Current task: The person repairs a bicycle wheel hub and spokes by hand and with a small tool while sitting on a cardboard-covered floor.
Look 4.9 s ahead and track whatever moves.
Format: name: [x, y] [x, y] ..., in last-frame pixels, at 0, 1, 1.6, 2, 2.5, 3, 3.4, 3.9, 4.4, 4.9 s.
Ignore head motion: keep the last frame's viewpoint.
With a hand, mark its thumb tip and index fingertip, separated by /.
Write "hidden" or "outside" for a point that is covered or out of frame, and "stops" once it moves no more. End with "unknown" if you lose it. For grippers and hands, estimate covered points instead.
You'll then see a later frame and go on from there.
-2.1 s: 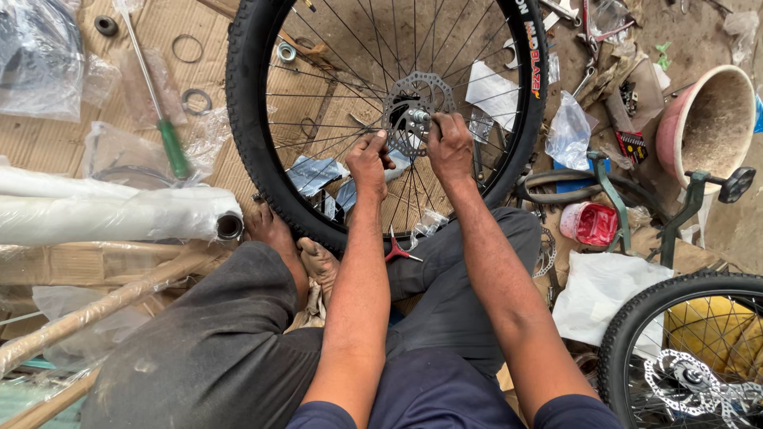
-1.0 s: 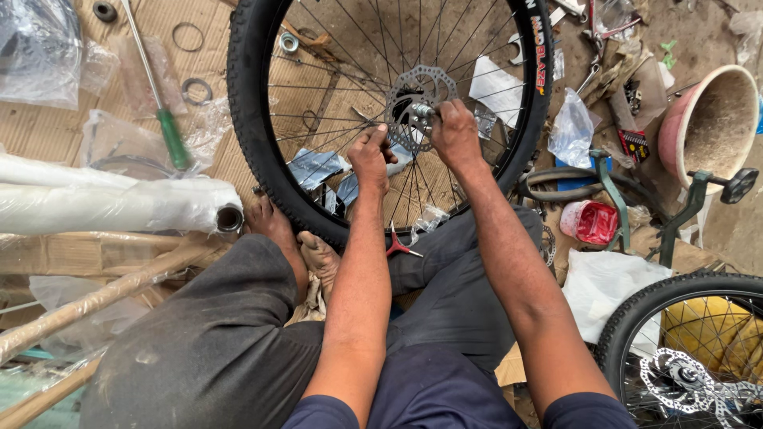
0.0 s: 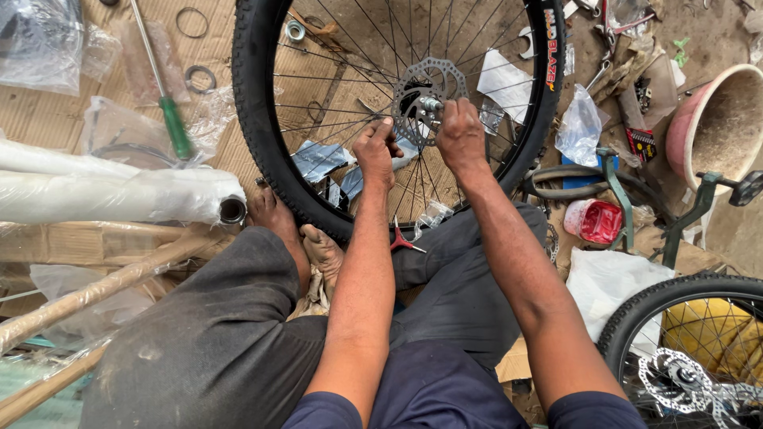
left hand: [388, 121]/[390, 126] [380, 122]/[384, 124] [379, 121]/[383, 126] [374, 120]/[386, 124] [366, 121]/[385, 125] [375, 123]/[380, 128] [380, 121]/[383, 129] [377, 123]/[382, 130] [377, 124]/[380, 130] [354, 120]/[378, 124]
right hand: [450, 111]/[450, 112] [443, 108]/[443, 109] [447, 111]/[447, 108] [451, 104]/[448, 111] [375, 144]/[378, 140] [459, 92]/[459, 83] [434, 96]/[433, 87] [430, 96]/[429, 90] [428, 90]/[435, 100] [423, 91]/[434, 93]

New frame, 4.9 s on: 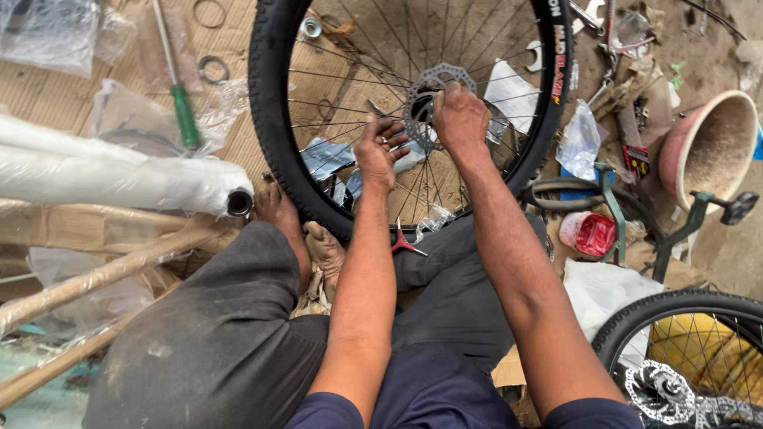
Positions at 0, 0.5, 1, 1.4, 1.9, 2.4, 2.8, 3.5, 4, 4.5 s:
left hand: [368, 117]/[391, 123] [362, 121]/[388, 125] [361, 120]/[389, 121] [371, 119]/[393, 121] [378, 119]/[387, 121] [379, 119]/[386, 123] [379, 119]/[385, 124] [379, 121]/[386, 126] [363, 128]/[370, 133] [397, 142]/[398, 149]
right hand: [440, 94]/[450, 97] [446, 88]/[456, 92] [384, 143]/[387, 135] [381, 146]/[392, 140] [470, 116]/[472, 113] [458, 99]/[453, 97] [456, 99]/[455, 101] [458, 98]/[462, 104] [476, 141]/[476, 151] [404, 236]/[403, 228]

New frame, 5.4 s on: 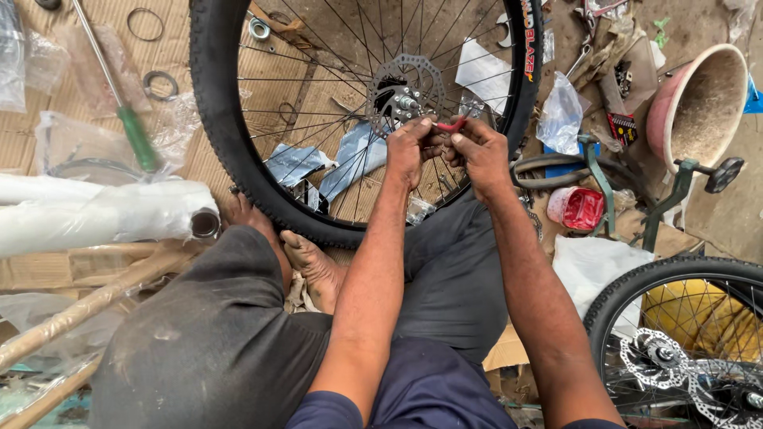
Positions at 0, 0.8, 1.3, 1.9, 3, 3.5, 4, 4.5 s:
red Y-shaped hex wrench: [451, 126] [465, 125] [441, 110] [436, 109] [436, 97] [417, 107] [422, 109] [424, 110]
left hand: [426, 120]/[435, 117] [445, 121]/[451, 118] [427, 110]/[438, 111] [423, 109]/[436, 111] [408, 111]/[402, 99] [415, 103]/[414, 97] stops
right hand: [455, 137]/[452, 121] [468, 130]/[470, 117] [444, 117]/[443, 104] [445, 114]/[437, 104] [434, 108]/[441, 102] [418, 90]/[431, 92] [429, 102]/[438, 99] [435, 113]/[443, 109]

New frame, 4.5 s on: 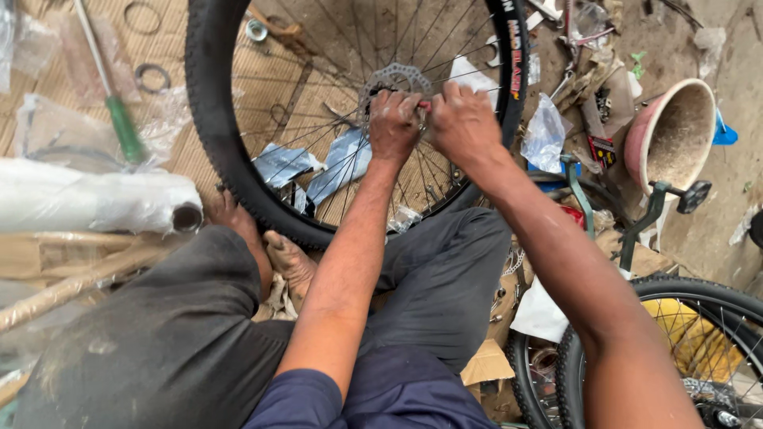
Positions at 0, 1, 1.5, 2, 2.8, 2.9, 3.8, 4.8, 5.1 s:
red Y-shaped hex wrench: [426, 110] [433, 105] [425, 108] [424, 110] [422, 112] [423, 114] [426, 126] [421, 123] [418, 128]
left hand: [415, 106]/[419, 98] [419, 105]/[423, 98] [421, 104]/[422, 95] [416, 105]/[418, 97] [409, 123]/[398, 93] [412, 122]/[400, 93] [420, 110]/[421, 102] stops
right hand: [437, 113]/[444, 110] [427, 102]/[430, 121] [434, 109]/[442, 106] [442, 123]/[436, 100] [425, 114]/[434, 110] [431, 123]/[431, 114] [445, 127]/[439, 109] [421, 107]/[432, 116] [432, 125]/[434, 112]

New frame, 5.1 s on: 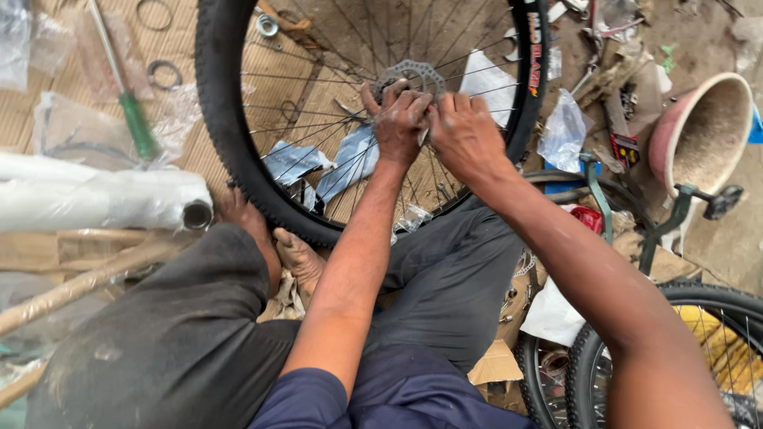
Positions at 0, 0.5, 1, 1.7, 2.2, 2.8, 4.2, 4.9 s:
red Y-shaped hex wrench: [426, 126] [438, 116] [430, 120] [435, 107] [445, 123] [448, 125] [433, 118] [436, 125]
left hand: [427, 108]/[428, 99] [416, 118]/[407, 95] [426, 109]/[426, 99] [354, 98]/[350, 84] [392, 104]/[376, 89] [380, 103]/[369, 88] [431, 117]/[430, 115] [435, 118]/[432, 112]
right hand: [441, 123]/[443, 109] [440, 97]/[440, 121] [446, 120]/[441, 100] [441, 99]/[440, 108] [441, 126]/[442, 117] [440, 130]/[441, 118] [449, 136]/[444, 114] [442, 121]/[453, 124]

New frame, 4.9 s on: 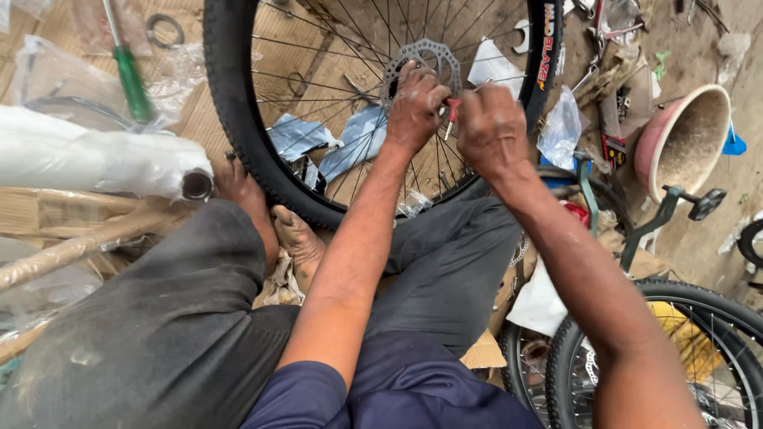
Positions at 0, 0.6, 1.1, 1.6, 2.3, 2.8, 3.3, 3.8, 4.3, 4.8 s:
red Y-shaped hex wrench: [453, 110] [446, 100] [457, 105] [448, 103] [456, 126] [452, 105] [441, 119] [447, 111] [461, 106] [441, 104]
left hand: [449, 102]/[447, 95] [440, 102]/[443, 92] [393, 87]/[381, 62] [422, 116]/[425, 85] [402, 92]/[388, 60] [398, 89]/[382, 57] [435, 101]/[429, 66] [445, 107]/[437, 105] [436, 99]/[435, 103] [437, 106]/[438, 102]
right hand: [460, 107]/[471, 111] [462, 120]/[458, 99] [461, 103]/[474, 105] [454, 78]/[446, 91] [454, 119]/[455, 107] [434, 112]/[441, 117] [446, 121]/[451, 112] [440, 125]/[445, 103] [459, 103]/[450, 112] [459, 118]/[443, 101]

